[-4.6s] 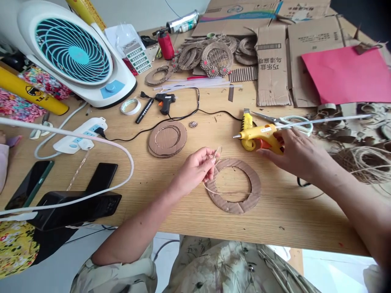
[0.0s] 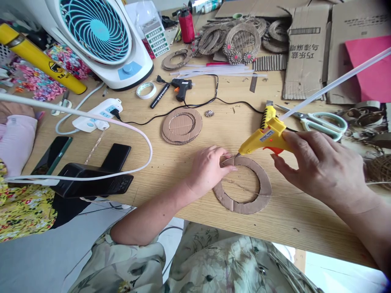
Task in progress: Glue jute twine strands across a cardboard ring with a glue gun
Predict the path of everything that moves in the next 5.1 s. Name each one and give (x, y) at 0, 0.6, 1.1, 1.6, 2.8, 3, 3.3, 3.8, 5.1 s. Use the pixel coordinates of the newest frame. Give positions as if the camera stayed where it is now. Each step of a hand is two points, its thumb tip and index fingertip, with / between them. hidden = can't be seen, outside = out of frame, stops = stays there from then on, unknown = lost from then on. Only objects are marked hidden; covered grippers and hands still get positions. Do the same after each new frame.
yellow glue gun: (268, 138) (269, 137) (271, 137) (271, 137) (273, 137) (273, 137) (273, 137) (274, 138) (288, 130)
right hand: (275, 155)/(283, 136) (277, 154)/(284, 135) (280, 153)/(285, 135) (281, 154)/(287, 135) (285, 155)/(288, 132) (286, 155)/(288, 134) (285, 155)/(290, 134) (287, 156)/(291, 134) (291, 149)/(301, 126)

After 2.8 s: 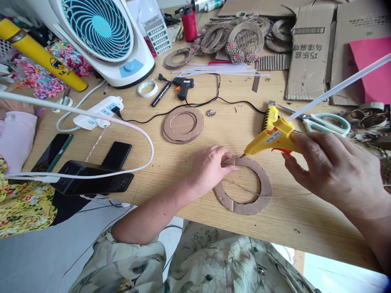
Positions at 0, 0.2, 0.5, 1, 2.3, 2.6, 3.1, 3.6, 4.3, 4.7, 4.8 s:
yellow glue gun: (275, 138) (275, 138) (276, 138) (277, 138) (291, 131) (283, 124) (278, 125) stops
jute twine strand: (241, 187) (241, 187) (241, 187) (241, 188) (241, 189) (242, 189) (245, 190) (244, 184) (245, 171) (247, 168) (247, 168)
left hand: (235, 169)/(229, 160) (235, 169)/(229, 160) (235, 169)/(229, 160) (234, 169)/(229, 160) (234, 168)/(229, 160) (236, 169)/(230, 159) (234, 161)/(244, 163) (231, 163)/(236, 164) (231, 163)/(237, 164) (232, 165)/(236, 164) (231, 166)/(237, 163)
right hand: (287, 156)/(291, 133) (288, 156)/(291, 134) (287, 156)/(293, 135) (289, 157)/(294, 134) (293, 150)/(304, 127) (284, 142)/(292, 124) (270, 162)/(262, 148) (252, 167)/(248, 167) (253, 170)/(248, 170) (258, 166)/(254, 166) (258, 166)/(253, 166)

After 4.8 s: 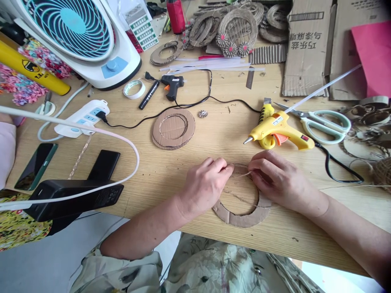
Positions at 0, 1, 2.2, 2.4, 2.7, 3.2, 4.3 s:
left hand: (226, 173)/(232, 169) (227, 175)/(236, 166) (223, 174)/(230, 170) (222, 173)/(230, 170) (222, 173)/(232, 170) (222, 178)/(241, 167) (218, 167)/(233, 163)

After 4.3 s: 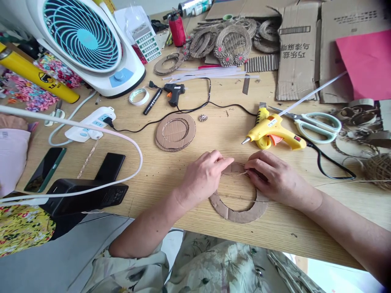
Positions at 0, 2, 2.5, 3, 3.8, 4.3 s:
yellow glue gun: (269, 127) (269, 127) (270, 127) (272, 129) (268, 139) (266, 140)
jute twine strand: (243, 173) (268, 199) (266, 201) (265, 201) (260, 202) (259, 202)
left hand: (218, 167)/(232, 163) (219, 169)/(228, 173) (227, 169)/(227, 171) (225, 167)/(232, 169) (229, 173)/(229, 166) (230, 173)/(229, 166)
right hand: (249, 172)/(245, 171) (316, 164)/(325, 161) (268, 149)/(280, 133) (273, 147)/(282, 133) (276, 155)/(286, 135) (273, 156)/(283, 136)

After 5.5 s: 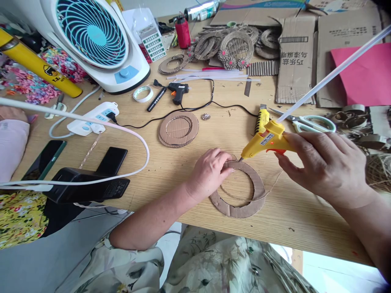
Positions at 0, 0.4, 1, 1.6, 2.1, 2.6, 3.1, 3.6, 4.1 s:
yellow glue gun: (269, 139) (270, 141) (271, 140) (270, 140) (271, 140) (272, 141) (273, 142) (283, 129) (274, 127)
right hand: (282, 153)/(284, 136) (280, 156)/(285, 134) (281, 156)/(288, 137) (281, 156)/(286, 135) (282, 156)/(287, 138) (283, 157)/(287, 135) (285, 158)/(289, 135) (285, 149)/(293, 125) (274, 144)/(287, 123)

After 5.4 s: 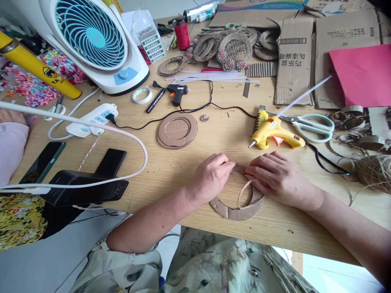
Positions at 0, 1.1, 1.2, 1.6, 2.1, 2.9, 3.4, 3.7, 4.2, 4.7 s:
jute twine strand: (243, 191) (252, 193) (252, 193) (254, 193) (263, 194) (271, 199) (274, 198) (274, 199) (273, 200) (281, 195)
left hand: (233, 168)/(234, 170) (235, 171)/(239, 169) (235, 171)/(239, 170) (237, 173)/(240, 171) (233, 173)/(242, 169) (236, 174)/(240, 171) (232, 170)/(234, 169) (234, 176)/(236, 168) (236, 175)/(241, 169) (230, 170)/(240, 163)
right hand: (251, 176)/(246, 174) (252, 177)/(246, 174) (252, 177)/(246, 174) (252, 177)/(246, 174) (252, 177)/(246, 174) (253, 177)/(246, 174) (252, 178)/(245, 174) (252, 178)/(246, 174) (252, 178)/(245, 174) (261, 178)/(253, 177)

